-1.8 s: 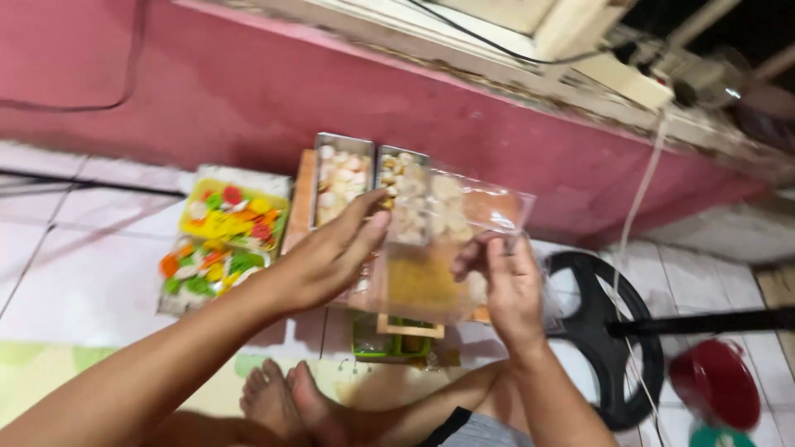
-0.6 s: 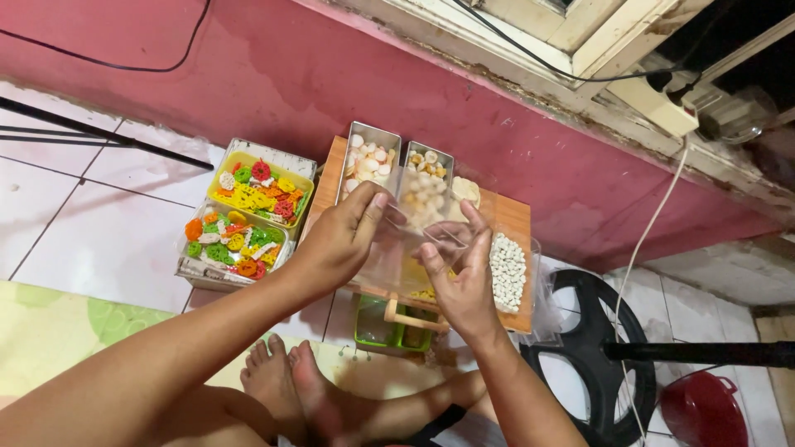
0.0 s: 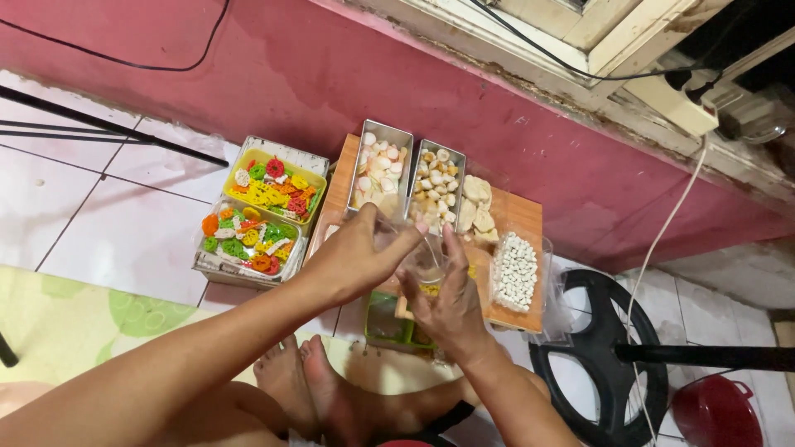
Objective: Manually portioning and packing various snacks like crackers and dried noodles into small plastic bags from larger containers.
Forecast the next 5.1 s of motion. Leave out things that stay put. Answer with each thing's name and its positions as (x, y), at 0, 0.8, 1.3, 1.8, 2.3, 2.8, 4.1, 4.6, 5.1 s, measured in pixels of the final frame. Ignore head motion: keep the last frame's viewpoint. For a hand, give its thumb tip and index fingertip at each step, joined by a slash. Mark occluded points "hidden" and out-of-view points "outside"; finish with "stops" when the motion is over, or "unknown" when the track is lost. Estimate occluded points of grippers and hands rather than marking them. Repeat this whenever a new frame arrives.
clear plastic bag: (400, 255) (385, 271) (366, 315) (372, 334) (346, 267) (267, 191) (204, 238) (208, 241) (219, 246)
yellow lattice cracker: hidden hidden hidden hidden hidden hidden hidden (273, 223) (260, 183)
left hand: (421, 231)/(385, 235) (368, 217)/(364, 218) (390, 254)/(381, 242) (385, 279)/(382, 280) (378, 310)/(382, 173) (306, 210)/(243, 106) (231, 274)/(169, 213) (235, 275)/(182, 217) (246, 277)/(189, 216)
right hand: (399, 276)/(451, 225) (380, 309)/(435, 236) (393, 333)/(390, 323) (392, 334)/(357, 315) (400, 288)/(369, 270) (370, 184)/(365, 166) (286, 238)/(274, 227) (283, 230)/(272, 217) (260, 202)/(262, 185)

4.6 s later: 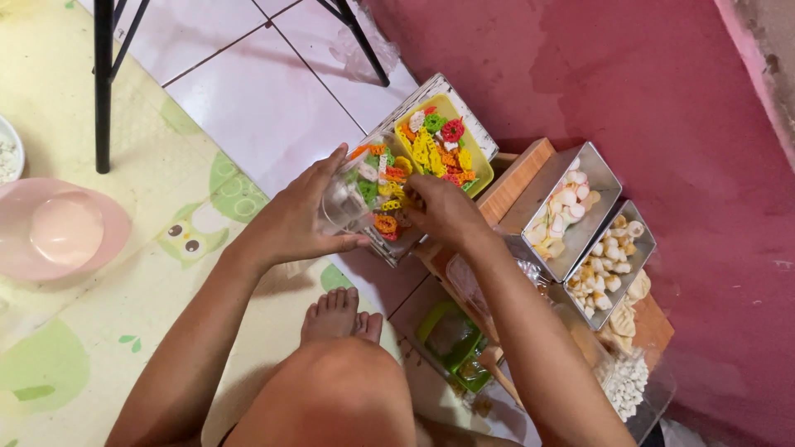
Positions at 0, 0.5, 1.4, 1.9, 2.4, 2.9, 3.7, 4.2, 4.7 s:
clear plastic bag: (356, 192) (362, 205) (362, 206) (357, 201) (351, 199) (360, 209) (366, 211) (679, 271) (510, 199)
yellow lattice cracker: (407, 201) (452, 170) (393, 188) hidden hidden hidden (386, 243) (588, 288) (493, 208)
red-orange lattice cracker: hidden (391, 227) (391, 227) (391, 227) (385, 227) (351, 214) hidden hidden hidden
left hand: (363, 248)/(343, 147) (364, 252)/(355, 154) (369, 256)/(353, 154) (360, 250)/(339, 148) (355, 249)/(332, 147) (363, 261)/(349, 157) (390, 270)/(370, 55) (663, 396)/(751, 96) (558, 266)/(542, 64)
right hand: (413, 215)/(409, 194) (440, 190)/(450, 172) (410, 210)/(409, 189) (414, 210)/(414, 194) (392, 227)/(397, 211) (393, 217)/(386, 170) (502, 317)/(506, 295) (440, 242)/(444, 247) (424, 211)/(420, 215)

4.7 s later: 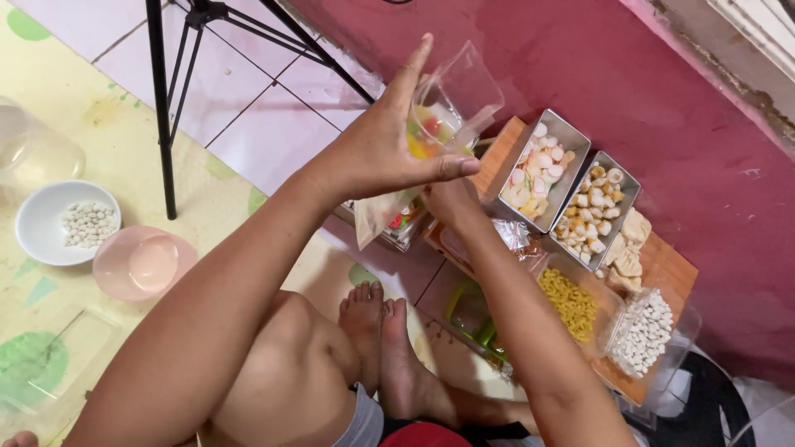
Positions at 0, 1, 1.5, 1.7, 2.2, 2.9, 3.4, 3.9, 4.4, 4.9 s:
clear plastic bag: (429, 137) (379, 149) (447, 191) (468, 206) (473, 197) (472, 214) (478, 219) (476, 221) (475, 223) (482, 227)
yellow lattice cracker: (419, 147) (389, 200) hidden hidden hidden hidden hidden hidden hidden hidden
orange lattice cracker: hidden hidden (517, 165) (480, 198) (481, 184) hidden hidden hidden hidden hidden
handful of round pink-rimmed crackers: hidden hidden hidden hidden hidden (525, 192) (523, 191) (550, 180) (566, 170) (564, 186)
left hand: (473, 174)/(424, 39) (344, 79)/(411, 31) (470, 245)/(477, 120) (487, 262)/(493, 135) (490, 250)/(493, 130) (495, 253)/(492, 158) (505, 256)/(494, 165) (503, 256)/(490, 172) stops
right hand: (407, 188)/(410, 196) (402, 184)/(407, 183) (543, 168)/(537, 153) (547, 193)/(532, 173) (588, 225)/(595, 210) (517, 211)/(516, 181) (517, 205)/(514, 185) (533, 192)/(538, 182) (569, 174)/(571, 166) (570, 176)/(558, 166)

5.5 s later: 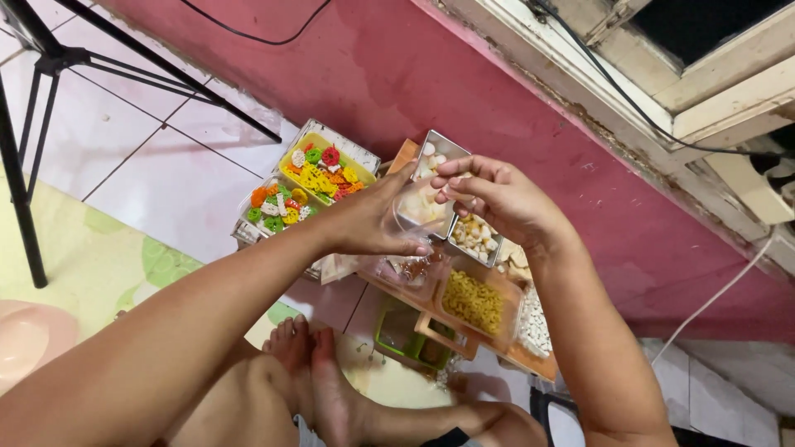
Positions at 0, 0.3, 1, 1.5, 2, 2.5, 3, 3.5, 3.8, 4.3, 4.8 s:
left hand: (425, 251)/(412, 165) (428, 252)/(420, 161) (428, 252)/(423, 159) (428, 248)/(421, 159) (430, 247)/(422, 159) (430, 250)/(425, 159) (432, 249)/(424, 156) (429, 250)/(429, 158) stops
right hand: (455, 183)/(445, 167) (449, 194)/(447, 168) (453, 202)/(446, 170) (451, 200)/(446, 167) (453, 192)/(450, 168) (454, 191)/(452, 172) (461, 192)/(460, 172) (463, 197)/(460, 172) (458, 198)/(461, 180) (466, 197)/(457, 167) (457, 202)/(458, 171)

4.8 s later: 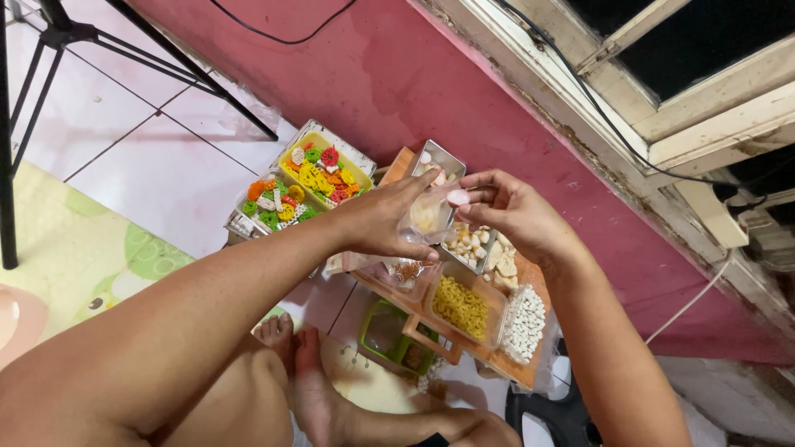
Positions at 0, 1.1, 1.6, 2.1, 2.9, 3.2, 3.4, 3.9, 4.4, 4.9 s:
clear plastic bag: (415, 226) (414, 227) (409, 212) (405, 209) (405, 214) (405, 219) (407, 222) (411, 224) (409, 212) (405, 209)
few pale round crackers: hidden hidden hidden (433, 208) (464, 196) (454, 199) (441, 200) (449, 204) hidden hidden
left hand: (433, 258)/(435, 171) (430, 259)/(434, 170) (430, 243)/(418, 153) (425, 243)/(413, 153) (423, 246)/(416, 162) (427, 252)/(423, 167) (427, 257)/(425, 169) (431, 259)/(431, 168) (425, 245)/(418, 148) (421, 244)/(411, 149)
right hand: (462, 211)/(463, 181) (466, 209)/(457, 183) (489, 177)/(490, 163) (430, 220)/(431, 206) (468, 197)/(464, 190) (455, 205)/(455, 189) (458, 215)/(454, 191) (457, 209)/(457, 185) (458, 197)/(457, 186) (432, 227)/(431, 211)

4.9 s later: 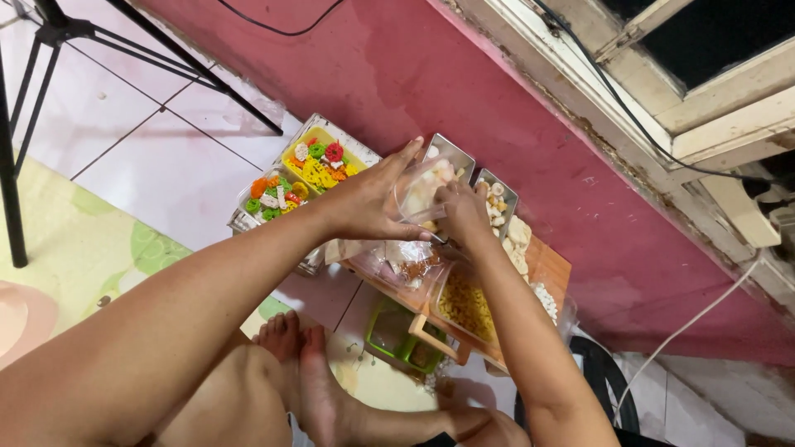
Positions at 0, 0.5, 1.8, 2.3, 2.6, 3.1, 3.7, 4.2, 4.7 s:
clear plastic bag: (410, 204) (410, 208) (417, 210) (418, 214) (418, 215) (418, 216) (418, 218) (419, 218) (423, 222)
left hand: (426, 240)/(417, 142) (427, 240)/(420, 145) (429, 252)/(424, 151) (427, 248)/(423, 155) (429, 248)/(425, 158) (432, 250)/(426, 162) (432, 250)/(426, 164) (438, 253)/(430, 169) (437, 257)/(431, 169)
right hand: (440, 220)/(440, 204) (480, 182)/(483, 177) (482, 230)/(481, 202) (481, 234)/(483, 224) (466, 256)/(464, 228) (459, 252)/(461, 230) (461, 225)/(458, 221) (460, 237)/(461, 230) (464, 246)/(467, 230)

